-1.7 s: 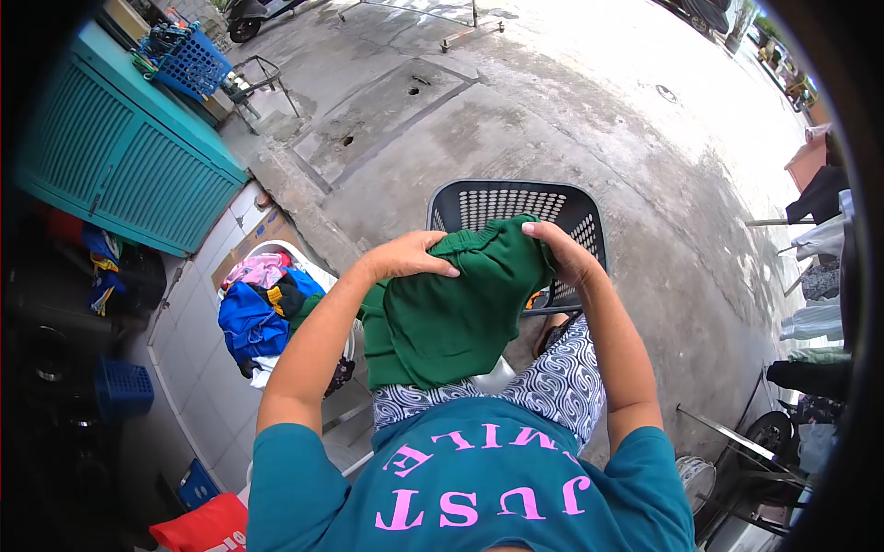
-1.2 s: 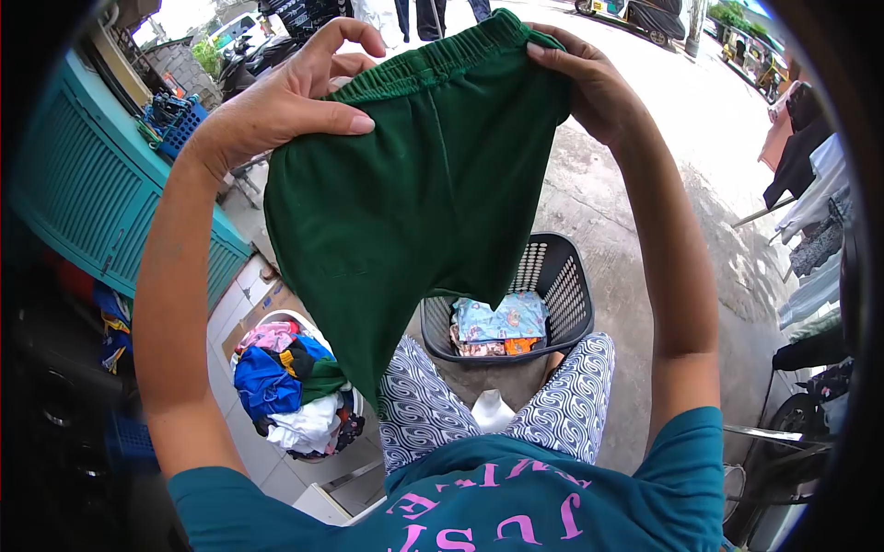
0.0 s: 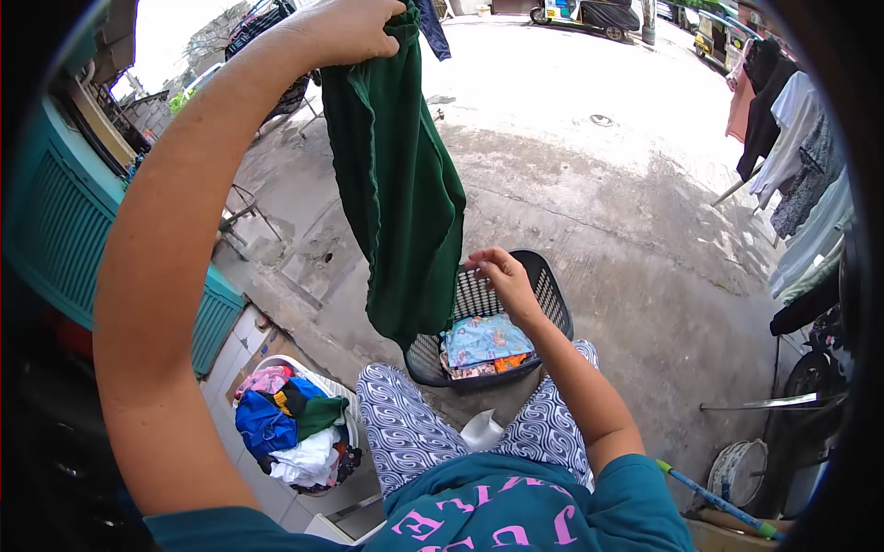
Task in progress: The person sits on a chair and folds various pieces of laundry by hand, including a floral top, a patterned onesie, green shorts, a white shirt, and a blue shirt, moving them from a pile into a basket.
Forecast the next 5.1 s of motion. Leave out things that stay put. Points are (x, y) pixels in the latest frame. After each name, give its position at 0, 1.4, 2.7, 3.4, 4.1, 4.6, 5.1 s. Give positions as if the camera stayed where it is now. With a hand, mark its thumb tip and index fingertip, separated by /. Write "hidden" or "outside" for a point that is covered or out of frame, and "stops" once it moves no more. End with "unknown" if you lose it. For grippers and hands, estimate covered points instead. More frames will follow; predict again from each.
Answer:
green shorts: (396, 186) (366, 180) (462, 297) (457, 342) stops
blue and yellow shorts: (264, 424) (264, 424) (264, 424) (264, 424) (258, 417) (233, 429) (236, 388)
left hand: (376, 36)/(387, 5) outside (452, 312)/(440, 284) (270, 376)/(266, 366) (266, 425)/(257, 418) (198, 443)/(199, 443) (171, 394)/(175, 376)
right hand: (481, 264)/(472, 260) (495, 325)/(453, 328) (463, 301)/(476, 270) (487, 272)/(482, 257) (280, 439)/(244, 502) (315, 364)/(309, 382) (360, 345)/(354, 347)

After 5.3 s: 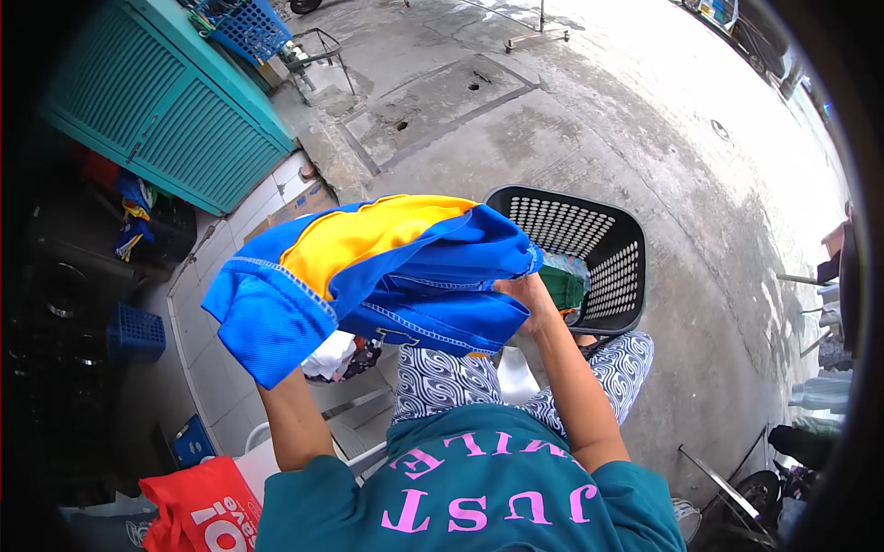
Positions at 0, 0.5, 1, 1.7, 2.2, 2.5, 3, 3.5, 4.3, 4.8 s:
blue and yellow shorts: (380, 276) (438, 310) (487, 283) (534, 246) (535, 244) (541, 267) (571, 282) (538, 276) (532, 288) (532, 288)
left hand: (268, 262)/(287, 245) (397, 294)/(401, 266) (488, 249)/(501, 227) (510, 226)/(518, 213) (535, 203)/(521, 180) (574, 253)/(562, 211) (447, 278)/(444, 264) (450, 271)/(447, 264) (433, 293)/(433, 277) (296, 272)/(297, 251)
right hand: (521, 246)/(482, 250) (475, 322)/(472, 294) (548, 267)/(542, 250) (597, 246)/(588, 234) (594, 235)/(593, 216) (573, 225)/(583, 208) (583, 250)/(602, 237) (586, 275)/(600, 264) (567, 310)/(569, 295) (567, 315)/(565, 303)

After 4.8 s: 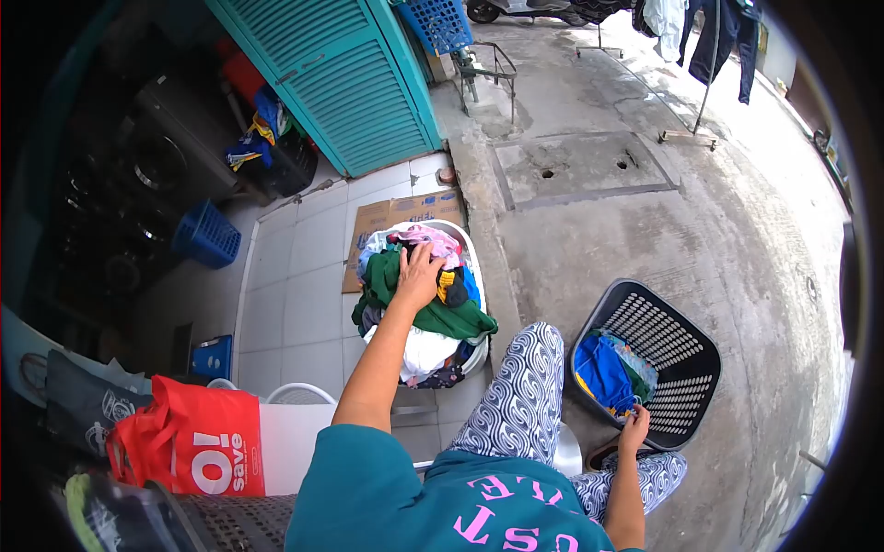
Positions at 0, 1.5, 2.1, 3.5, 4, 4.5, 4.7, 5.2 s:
pink patterned pants: (434, 243) (537, 357) (527, 398) (715, 320) (668, 361) (615, 356) (614, 367) (614, 367)
left hand: (428, 273)/(438, 254) (468, 263)/(489, 250) (566, 415)/(574, 393) (741, 334)/(759, 312) (563, 338)/(567, 326) (571, 336)/(568, 330) (573, 335)/(569, 330) (569, 344)/(570, 334)
right hand: (633, 416)/(636, 406) (641, 366)/(620, 359) (572, 430)/(568, 423) (781, 300)/(775, 292) (714, 333)/(716, 324) (680, 365)/(686, 359) (686, 408)/(697, 403) (674, 407)/(678, 398)

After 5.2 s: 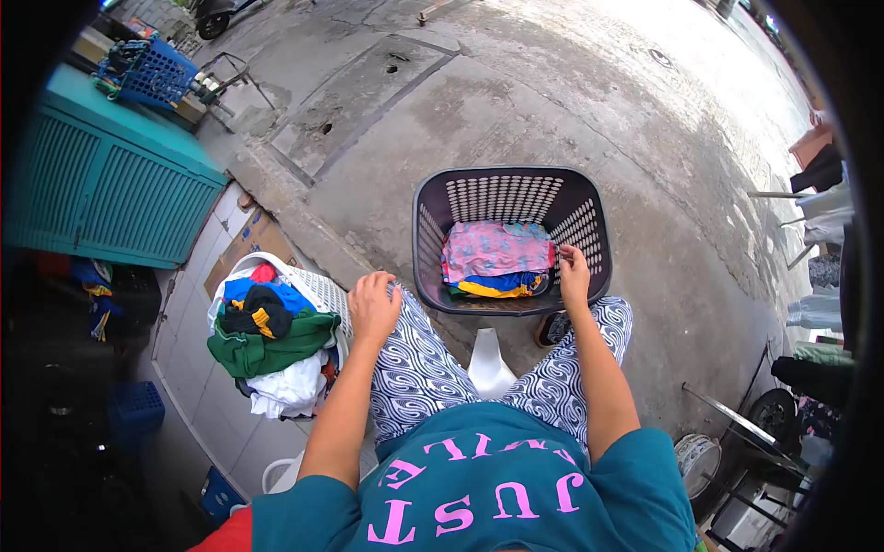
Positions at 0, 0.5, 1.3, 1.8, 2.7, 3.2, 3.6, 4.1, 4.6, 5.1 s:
dark pants with yellow stripes: (257, 315) (257, 315) (180, 288) (127, 317) (379, 188) (504, 203) (490, 207) (535, 196) (521, 188) (527, 213)
left hand: (397, 289)/(391, 280) (298, 307)/(281, 288) (138, 275)/(133, 262) (70, 298)/(57, 278) (348, 82)/outside (434, 107)/(431, 86) (457, 110)/(445, 86) (432, 132)/(427, 108) (446, 186)/(479, 187) (453, 182)/(466, 176)
right hand: (564, 260)/(563, 248) (519, 305)/(519, 302) (528, 301)/(524, 298) (505, 256)/(499, 248) (330, 1)/outside (603, 161)/(577, 121) (530, 116)/(511, 116) (562, 77)/(540, 64) (565, 123)/(534, 96) (588, 105)/(578, 78)

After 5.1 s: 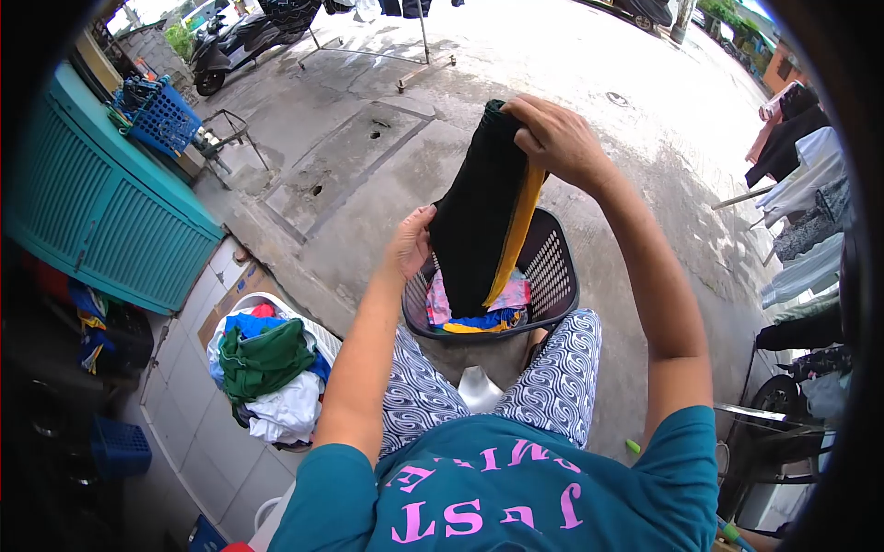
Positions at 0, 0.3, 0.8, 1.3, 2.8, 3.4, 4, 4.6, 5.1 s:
dark pants with yellow stripes: (486, 214) (469, 207) (446, 202) (352, 320) (479, 281) (472, 313) stops
green long pants: (262, 359) (262, 359) (262, 359) (262, 359) (262, 359) (262, 359) (219, 360) (146, 387) (309, 182)
left hand: (432, 207)/(442, 205) (416, 202)/(411, 191) (406, 256)/(425, 258) (426, 241)/(436, 236) (391, 302)/(386, 298) (394, 306)/(390, 301) (275, 343)/(267, 337) (74, 380)/(71, 365) (155, 50)/(175, 32)
right hand: (517, 130)/(509, 114) (465, 130)/(474, 102) (401, 118)/(405, 109) (259, 226)/(248, 190) (478, 266)/(485, 253) (519, 282)/(519, 273) (494, 324)/(497, 325) (497, 314)/(494, 311) (404, 171)/(366, 135)

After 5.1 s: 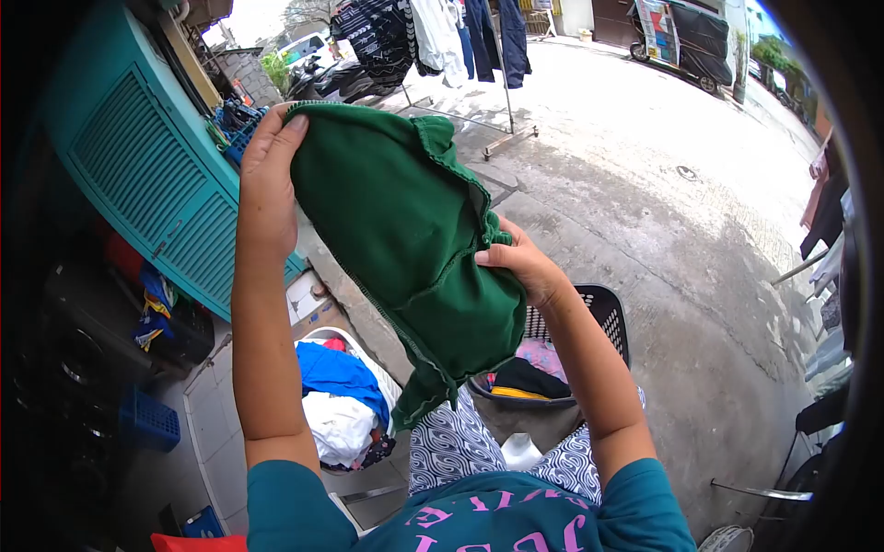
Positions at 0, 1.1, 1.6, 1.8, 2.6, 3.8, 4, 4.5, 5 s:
green long pants: (412, 248) (552, 241) (543, 216) (523, 208) (533, 240) (555, 337) (559, 325) (542, 352) (542, 352)
left hand: (299, 119)/(315, 108) (544, 179)/(522, 159) (503, 186)/(507, 166) (480, 271)/(479, 263) (402, 329)/(415, 318) (468, 356)/(462, 329) (457, 370)/(453, 356) (458, 365)/(455, 356) (369, 353)/(356, 338)
right hand: (481, 250)/(455, 214) (521, 135)/(539, 161) (527, 129)/(524, 109) (492, 113)/(488, 103) (639, 107)/(625, 100) (553, 319)/(567, 297) (550, 322)/(567, 296) (479, 391)/(483, 382) (520, 404)/(519, 396)

